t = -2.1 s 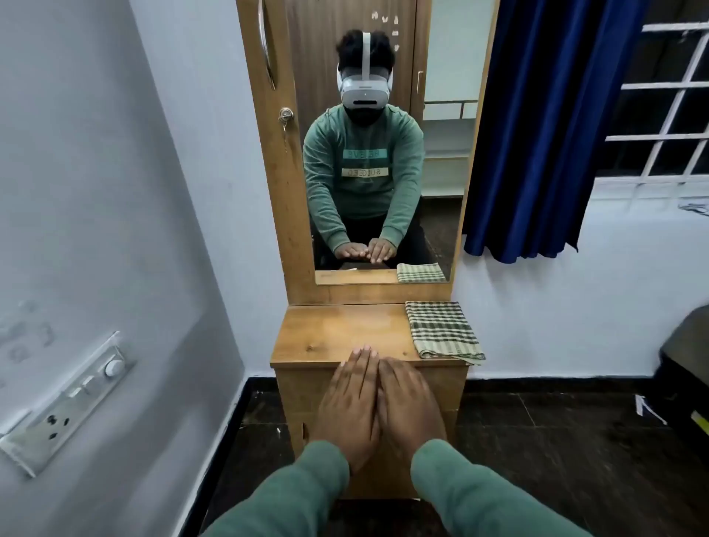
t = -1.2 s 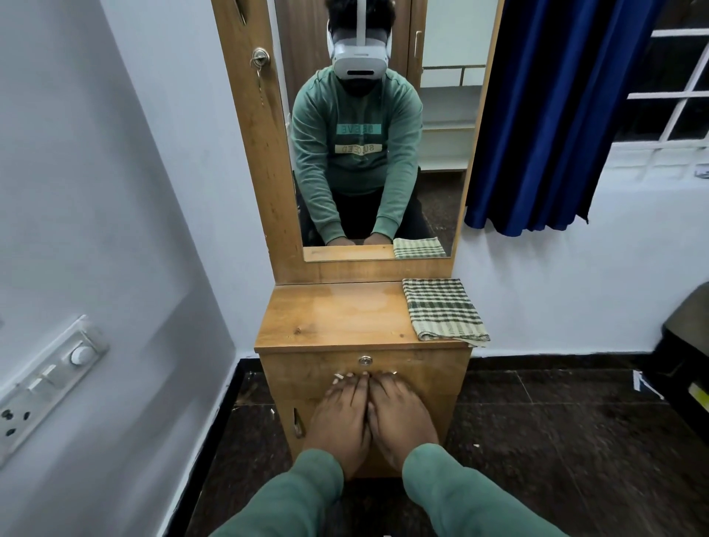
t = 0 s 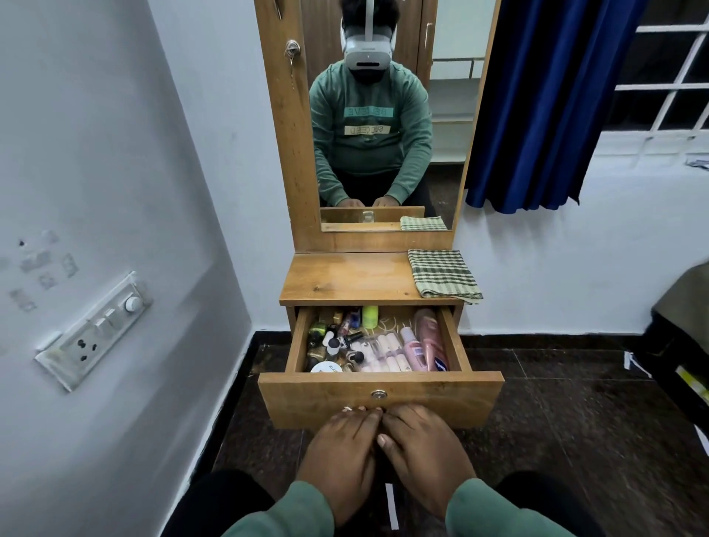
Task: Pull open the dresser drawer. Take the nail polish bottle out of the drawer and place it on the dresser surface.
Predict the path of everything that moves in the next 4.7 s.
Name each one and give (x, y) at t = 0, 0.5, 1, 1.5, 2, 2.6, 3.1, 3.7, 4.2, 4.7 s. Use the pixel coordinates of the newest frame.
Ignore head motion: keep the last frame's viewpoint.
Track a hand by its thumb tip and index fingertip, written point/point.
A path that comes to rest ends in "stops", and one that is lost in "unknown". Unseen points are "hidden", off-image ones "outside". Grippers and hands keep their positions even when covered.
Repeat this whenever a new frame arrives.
wooden dresser drawer: (379, 371) (381, 388) (383, 396) stops
green nail polish bottle: (317, 332) (317, 332) (317, 332) (317, 332) hidden hidden hidden (306, 296) (299, 248) (302, 251)
yellow-orange nail polish bottle: (338, 317) (338, 317) (338, 317) (338, 317) (338, 317) (328, 339) (328, 317) (327, 288) (314, 245) (317, 251)
left hand: (370, 457)/(376, 425) (375, 505)/(380, 457) (380, 535)/(388, 482) (384, 522)/(390, 470) (322, 358)/(319, 342) (307, 362)/(312, 357) (312, 358)/(313, 344) (296, 275)/(301, 270) (292, 230)/(301, 228) (294, 231)/(303, 233)
right hand: (382, 436)/(379, 423) (384, 469)/(385, 467) (384, 492)/(388, 491) (388, 491)/(392, 496) (346, 329)/(343, 325) (340, 333)/(334, 320) (339, 330)/(334, 329) (323, 265)/(330, 271) (308, 228)/(314, 234) (309, 235)/(319, 239)

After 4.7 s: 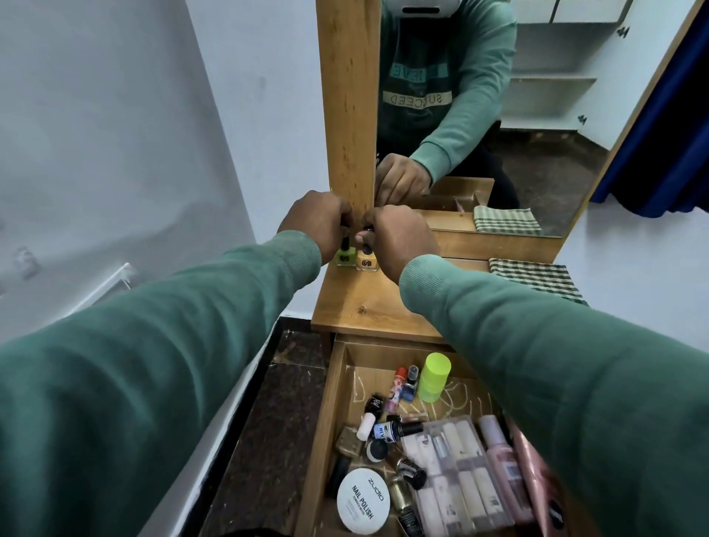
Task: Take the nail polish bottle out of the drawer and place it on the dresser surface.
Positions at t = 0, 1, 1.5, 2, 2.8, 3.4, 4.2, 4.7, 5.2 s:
dark nail polish bottle with white cap: (370, 419) (370, 419) (370, 419) (374, 421) (366, 375) (359, 331) (343, 258) stops
black nail polish bottle with pale blue label: (394, 430) (394, 430) (394, 430) (392, 438) (390, 441) (392, 348) (361, 268) (364, 263) (370, 266)
left hand: (336, 224)/(349, 227) (347, 237)/(355, 223) (368, 423)/(380, 403) (378, 437)/(372, 403) (365, 431)/(370, 412) (356, 313)/(357, 301) (344, 244)/(343, 237) (344, 268)/(337, 248) (338, 280)/(333, 254)
right hand: (358, 231)/(371, 238) (369, 239)/(370, 230) (399, 394)/(397, 394) (404, 428)/(394, 412) (411, 437)/(391, 419) (395, 328)/(389, 315) (367, 258)/(367, 240) (369, 272)/(382, 254) (376, 282)/(387, 269)

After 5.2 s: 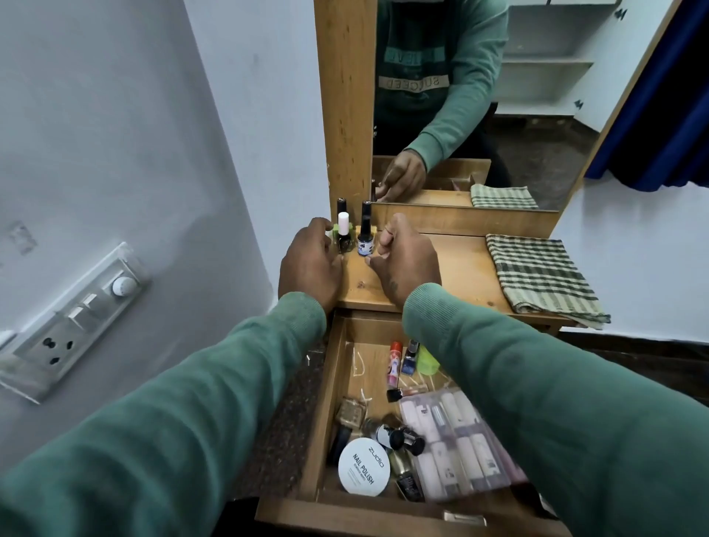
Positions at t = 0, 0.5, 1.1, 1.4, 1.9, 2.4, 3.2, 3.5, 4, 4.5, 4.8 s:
clear nail polish bottle with grey-white cap: (384, 435) (384, 435) (393, 445) (393, 420) (353, 245) (341, 241) (348, 245) stops
clear nail polish bottle with black patterned cap: (409, 440) (409, 440) (412, 445) (412, 417) (377, 260) (362, 247) stops
slim glitter nail polish bottle: (403, 474) (403, 474) (403, 474) (403, 474) (403, 474) (403, 474) (403, 474) (403, 474) (403, 474) (401, 464) (405, 453)
left hand: (337, 256)/(331, 230) (396, 439)/(395, 425) (387, 447)/(397, 423) (396, 432)/(392, 414) (359, 251)/(347, 245) (346, 245)/(335, 238) (350, 300)/(341, 286) (361, 416)/(364, 398) (340, 445)/(372, 385) (359, 410)/(369, 381) (365, 406)/(366, 381)
right hand: (374, 257)/(385, 243) (418, 411)/(413, 409) (411, 463)/(403, 426) (406, 434)/(402, 412) (365, 258)/(370, 240) (350, 244)/(369, 218) (370, 292)/(375, 286) (392, 419)/(381, 392) (419, 477)/(387, 439) (402, 469)/(388, 447) (407, 467)/(390, 436)

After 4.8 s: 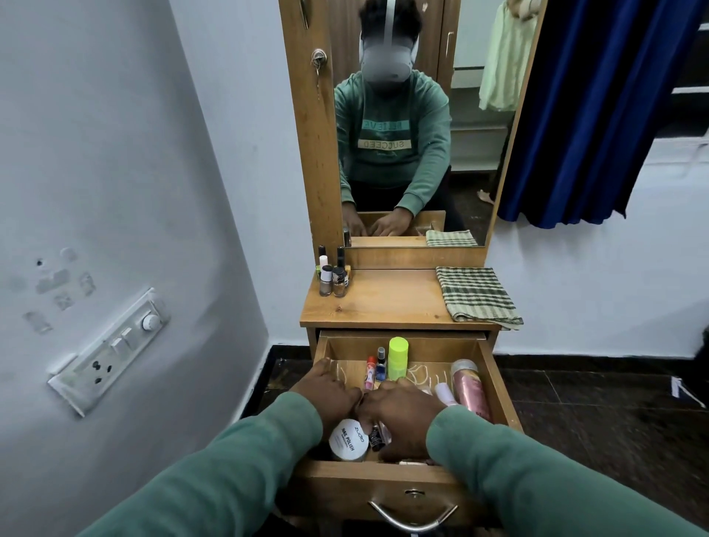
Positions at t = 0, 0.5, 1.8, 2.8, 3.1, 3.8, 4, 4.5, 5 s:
slim glitter nail polish bottle: (377, 436) (371, 418) (338, 290) stops
small blue spray bottle: (381, 364) (381, 364) (381, 364) (381, 364) (381, 364) (384, 359) (385, 345) (378, 271) (364, 255)
neon green bottle: (398, 359) (398, 359) (398, 359) (398, 359) (398, 359) (400, 358) (399, 349) (394, 270) (376, 260)
left hand: (345, 404)/(346, 387) (335, 411)/(347, 387) (322, 283)/(318, 257) (346, 347)/(350, 344) (364, 368)/(363, 371) (388, 367)/(385, 353) (387, 354)/(387, 343) (380, 275)/(384, 258) (359, 245)/(366, 238)
right hand: (379, 448)/(365, 425) (365, 433)/(359, 404) (333, 300)/(343, 284) (382, 344)/(377, 340) (401, 355)/(399, 347) (396, 364)/(398, 346) (393, 355)/(399, 337) (385, 272)/(395, 254) (375, 260)/(378, 236)

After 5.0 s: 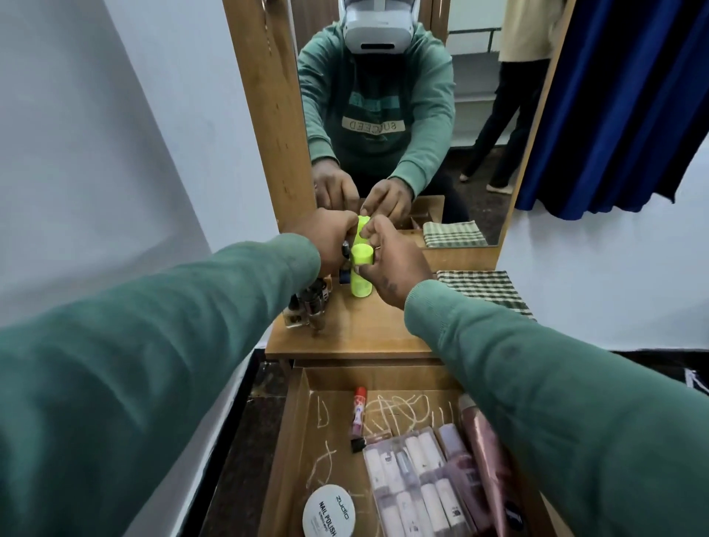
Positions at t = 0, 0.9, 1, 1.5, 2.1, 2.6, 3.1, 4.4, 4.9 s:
small blue spray bottle: (345, 267) (343, 280) (337, 284) stops
lip balm tube with red-orange cap: (359, 412) (359, 412) (359, 412) (360, 409) (361, 406) (361, 406) (356, 330) (342, 283) (342, 285)
small glass vial with black cap: (364, 443) (364, 443) (364, 443) hidden hidden hidden (370, 363) (356, 291) (355, 293)
left hand: (340, 250)/(348, 241) (351, 252)/(357, 225) (363, 254)/(374, 228) (367, 411)/(375, 398) (359, 405)/(354, 396) (352, 404)/(348, 388) (353, 345)/(349, 314) (348, 287)/(341, 269) (339, 283)/(352, 255)
right hand: (360, 269)/(364, 238) (361, 271)/(373, 239) (370, 272)/(377, 244) (387, 425)/(380, 423) (363, 458)/(368, 435) (368, 442)/(360, 420) (369, 369)/(371, 357) (353, 304)/(365, 286) (367, 348)/(370, 336)

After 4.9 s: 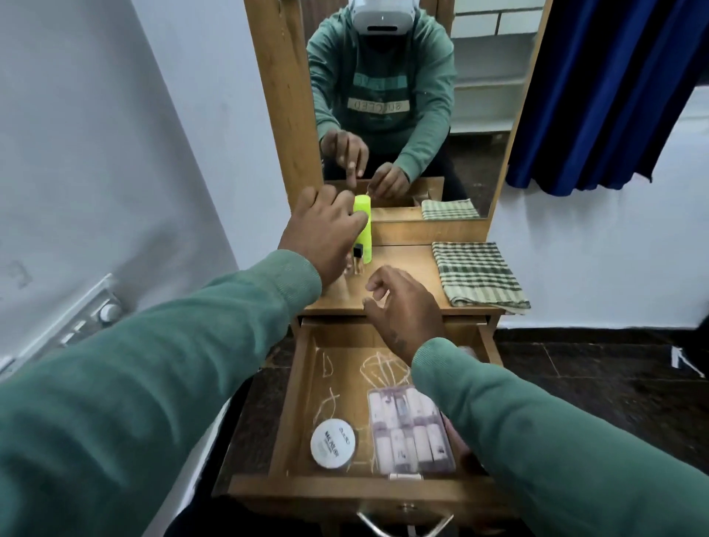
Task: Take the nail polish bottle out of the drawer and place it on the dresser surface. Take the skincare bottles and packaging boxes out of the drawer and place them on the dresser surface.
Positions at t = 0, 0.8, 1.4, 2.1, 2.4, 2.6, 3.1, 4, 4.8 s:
round white nail polish remover tub: (332, 443) (331, 443) (343, 299) stops
clear plastic box of pink items: (410, 431) (410, 431) (410, 431) (410, 431) (410, 431) (405, 441) (399, 439) (394, 414) (417, 316)
left hand: (343, 246)/(355, 221) (302, 388)/(318, 390) (315, 312)/(319, 288) (342, 352)/(343, 341) (357, 395)/(373, 386) (362, 405)/(365, 388) (356, 410)/(359, 383) (361, 423)/(354, 386) (395, 347)/(382, 298)
right hand: (367, 302)/(370, 291) (330, 455)/(321, 430) (333, 319)/(344, 292) (369, 316)/(369, 301) (437, 399)/(439, 404) (441, 404)/(444, 403) (432, 411)/(423, 415) (411, 427)/(423, 399) (438, 337)/(442, 323)

